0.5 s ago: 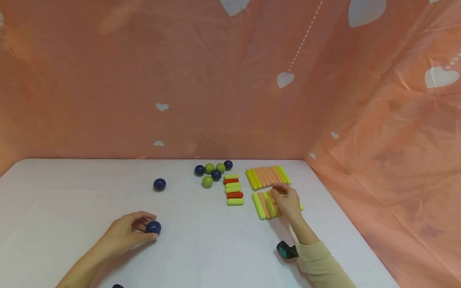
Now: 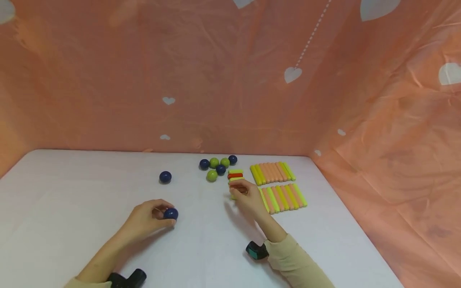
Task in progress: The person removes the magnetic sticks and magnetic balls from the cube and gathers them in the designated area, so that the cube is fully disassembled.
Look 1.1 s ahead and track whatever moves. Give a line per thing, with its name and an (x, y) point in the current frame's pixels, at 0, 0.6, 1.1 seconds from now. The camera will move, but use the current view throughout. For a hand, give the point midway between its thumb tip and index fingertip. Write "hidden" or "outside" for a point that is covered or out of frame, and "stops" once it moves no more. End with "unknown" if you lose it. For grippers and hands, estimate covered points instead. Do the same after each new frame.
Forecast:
dark blue magnetic ball: (171, 214) (191, 222) (188, 224)
left hand: (172, 217) (182, 218) (129, 220)
right hand: (227, 187) (197, 211) (180, 225)

